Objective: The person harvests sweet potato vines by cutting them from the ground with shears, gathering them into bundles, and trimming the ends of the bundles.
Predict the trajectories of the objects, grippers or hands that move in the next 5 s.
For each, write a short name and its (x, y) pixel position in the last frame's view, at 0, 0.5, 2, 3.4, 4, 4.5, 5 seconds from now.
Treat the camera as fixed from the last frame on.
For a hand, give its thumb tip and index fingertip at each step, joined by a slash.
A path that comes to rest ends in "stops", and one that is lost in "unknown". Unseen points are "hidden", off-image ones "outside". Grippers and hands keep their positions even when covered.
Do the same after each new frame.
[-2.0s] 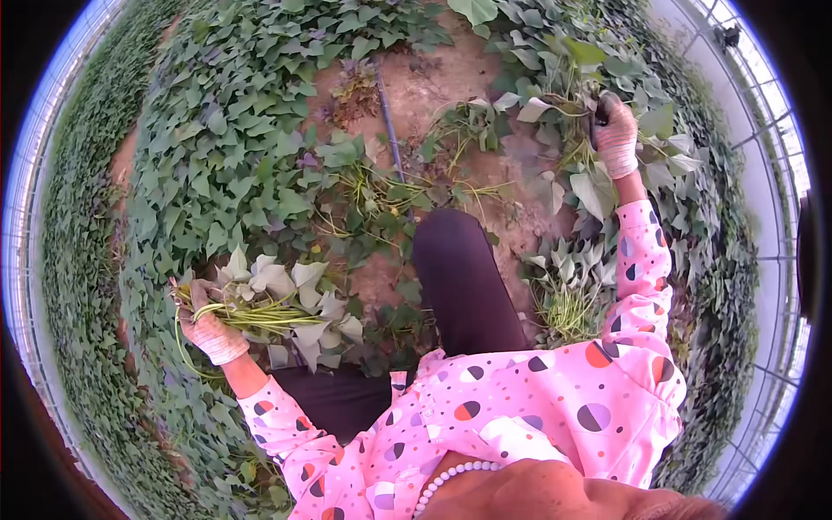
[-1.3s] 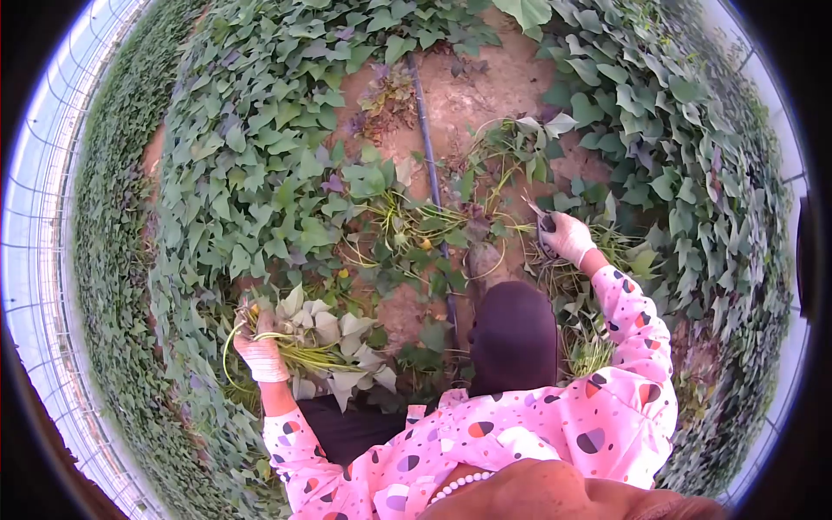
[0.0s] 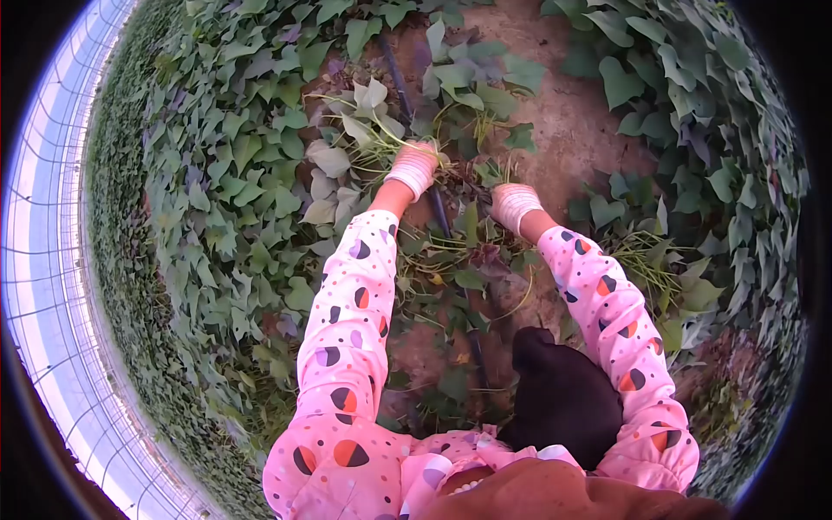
black shears: hidden (502, 182) (492, 215) hidden (457, 284) (459, 295) (463, 299)
bundle of sweet potato vines: (364, 149) (379, 160) (368, 185) (365, 143) (220, 395) (495, 40) (500, 110)
left hand: (426, 169)/(439, 162) (442, 182)/(440, 167) (347, 186)/(338, 166) (398, 165)/(397, 157) (169, 364)/(159, 351) (521, 118)/(520, 102) (446, 139)/(452, 141)
right hand: (490, 206)/(502, 203) (478, 200)/(477, 192) (493, 199)/(471, 224) (497, 198)/(508, 196) (462, 287)/(469, 273) (461, 302)/(467, 289) (462, 305)/(466, 291)

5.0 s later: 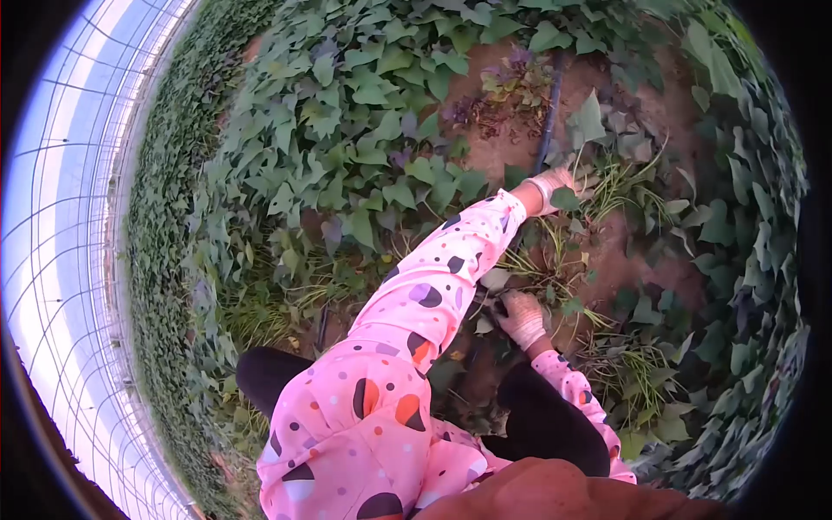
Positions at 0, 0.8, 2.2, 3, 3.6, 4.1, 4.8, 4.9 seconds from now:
black shears: (497, 307) (501, 303) (385, 212) (374, 237) (375, 255) (378, 241) (381, 232) (382, 224)
bundle of sweet potato vines: (621, 179) (603, 171) stops
bundle of sweet potato vines: hidden hidden (310, 236) (296, 255) (322, 255) (338, 262) (310, 228) (315, 213)
left hand: (577, 173)/(579, 176) (284, 328)/(280, 322) (335, 233)/(340, 213) (330, 239)/(328, 241) (363, 259)/(359, 259) (320, 249)/(317, 244) (334, 231)/(339, 225) (345, 215)/(349, 210)
right hand: (493, 311)/(503, 303) (496, 309)/(503, 301) (368, 205)/(384, 222) (359, 230)/(371, 242) (361, 253)/(385, 269) (363, 231)/(376, 248) (372, 215)/(377, 239) (373, 210)/(377, 237)

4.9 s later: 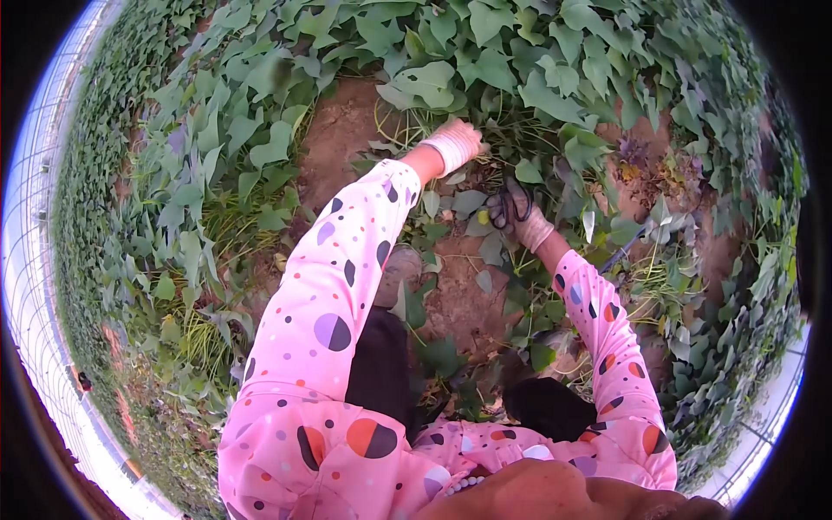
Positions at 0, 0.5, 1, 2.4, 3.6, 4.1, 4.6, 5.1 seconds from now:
black shears: (511, 198) (514, 202) (485, 194) (544, 228) (597, 323) (692, 295) (674, 313) (659, 301)
bundle of sweet potato vines: (419, 123) (427, 115) (425, 114) (431, 109) (647, 326) (721, 294) (686, 274) (695, 290)
left hand: (461, 152)/(466, 149) (459, 141)/(460, 140) (449, 149)/(455, 145) (400, 146)/(404, 132) (562, 341)/(577, 294) (527, 330)/(539, 306) (510, 333)/(519, 315) (452, 179)/(467, 165)
right hand: (511, 177)/(493, 204) (509, 182)/(492, 210) (483, 175)/(462, 207) (532, 224)/(527, 241) (595, 305)/(611, 277) (686, 308)/(696, 296) (663, 316)/(675, 309) (659, 288)/(650, 283)

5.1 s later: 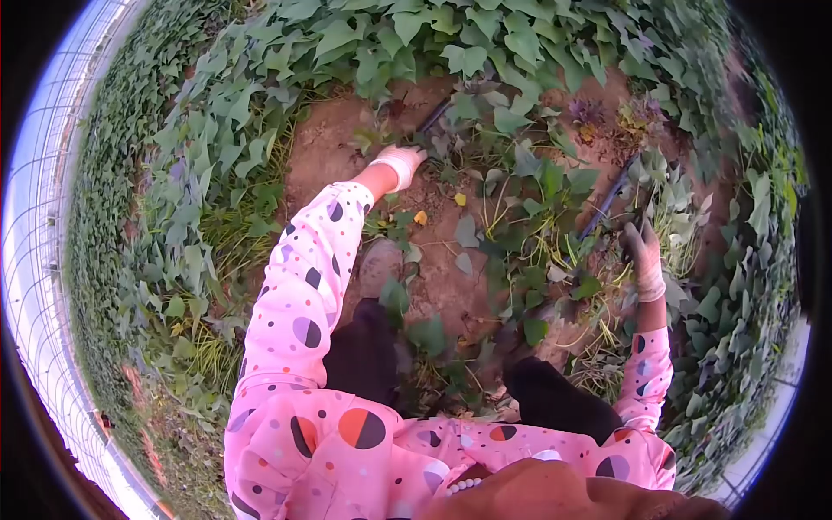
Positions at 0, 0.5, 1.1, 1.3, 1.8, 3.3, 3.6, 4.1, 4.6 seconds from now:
black shears: (634, 239) (490, 219) (490, 199) (483, 196) (479, 198) (470, 179) (470, 178) (476, 174) (468, 173)
bundle of sweet potato vines: (383, 140) (379, 161) (411, 136) (416, 132) (437, 135) (461, 120) (469, 120) (419, 119) (437, 116)
left hand: (412, 170)/(425, 155) (414, 185)/(423, 172) (429, 177)/(435, 154) (446, 169)/(449, 157) (477, 161)/(472, 155) (470, 148)/(446, 134) (465, 154)/(452, 143) (416, 136)/(408, 142) (454, 144)/(428, 140)
right hand: (630, 225)/(621, 224) (487, 199)/(481, 214) (484, 186)/(485, 211) (473, 185)/(477, 200) (477, 194)/(476, 191) (471, 174)/(488, 178) (474, 180)/(487, 182) (478, 169)/(494, 170) (472, 170)/(483, 170)

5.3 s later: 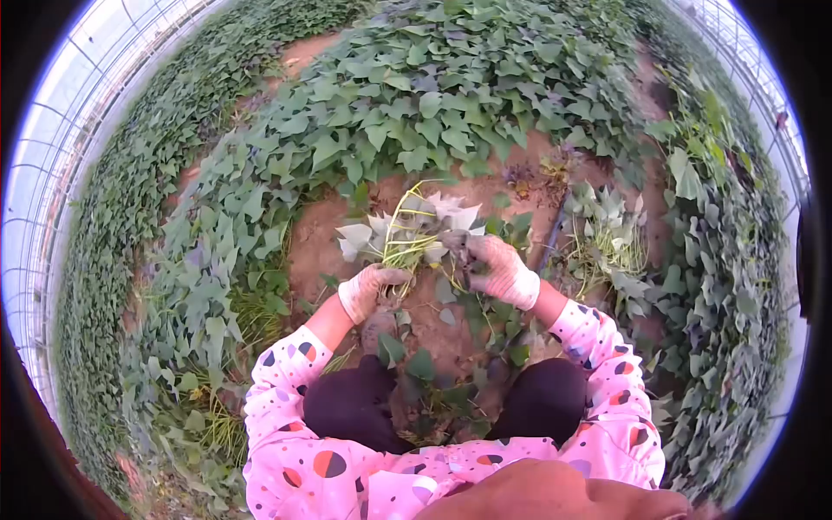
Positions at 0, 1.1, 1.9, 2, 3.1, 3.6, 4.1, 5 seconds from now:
black shears: (465, 260) (412, 388) (622, 338) (616, 341) (305, 347) (293, 352) (283, 357) (302, 304)
bundle of sweet potato vines: (407, 240) (351, 396) (288, 449) (295, 451) (216, 425) hidden hidden hidden
bundle of sweet potato vines: hidden hidden hidden hidden (252, 300) (235, 332) (241, 345) (198, 421)
left hand: (406, 275)/(411, 276) (315, 429)/(327, 392) (260, 440)/(261, 434) (274, 442)/(274, 436) (272, 316)/(276, 317) (248, 353)/(249, 350) (250, 368)/(253, 360) (192, 428)/(180, 425)
right hand: (465, 271)/(455, 247) (391, 423)/(391, 401) (581, 345)/(582, 307) (575, 350)/(576, 310) (297, 346)/(314, 337) (293, 363)/(296, 368) (274, 360)/(275, 365) (295, 310)/(294, 317)

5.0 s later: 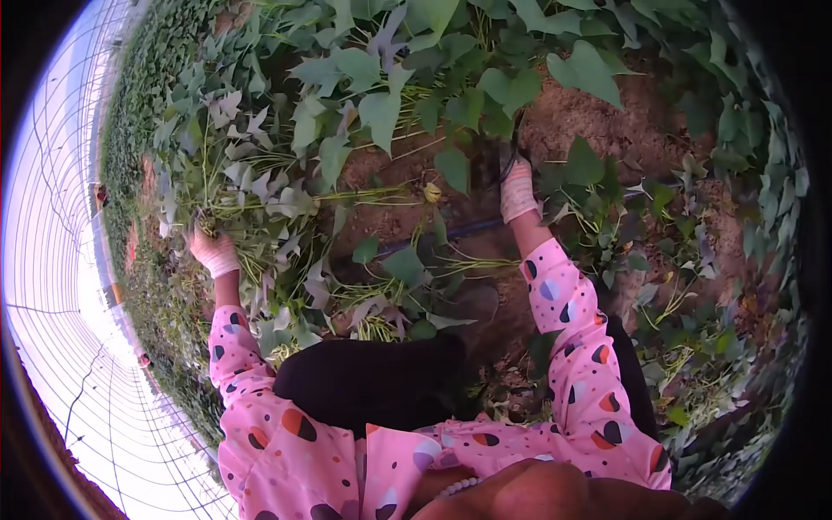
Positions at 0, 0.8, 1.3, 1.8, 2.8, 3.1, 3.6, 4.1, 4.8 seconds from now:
black shears: (512, 149) (510, 138) (518, 121) (519, 121) (545, 128) (776, 248) hidden hidden hidden
bundle of sweet potato vines: (241, 208) (274, 225) (274, 225) (274, 225) (274, 225) (274, 225) hidden hidden hidden
bundle of sweet potato vines: hidden (387, 119) (387, 119) (387, 119) (389, 120) (392, 122) (375, 386) (436, 477) (459, 456)
leafy sweet potato vine cutting: hidden hidden hidden (495, 57) (551, 46) (663, 162) outside hidden outside
left hand: (225, 223)/(210, 214) (392, 161)/(401, 137) (414, 170)/(410, 139) (420, 176)/(414, 152) (417, 174)/(412, 151) (413, 171)/(405, 151) (248, 479)/(242, 452) outside outside/(445, 510)
right hand: (496, 149)/(486, 154) (511, 140)/(513, 137) (512, 119)/(509, 111) (520, 124)/(525, 125) (566, 138)/(568, 125) (731, 292)/(732, 256) unknown

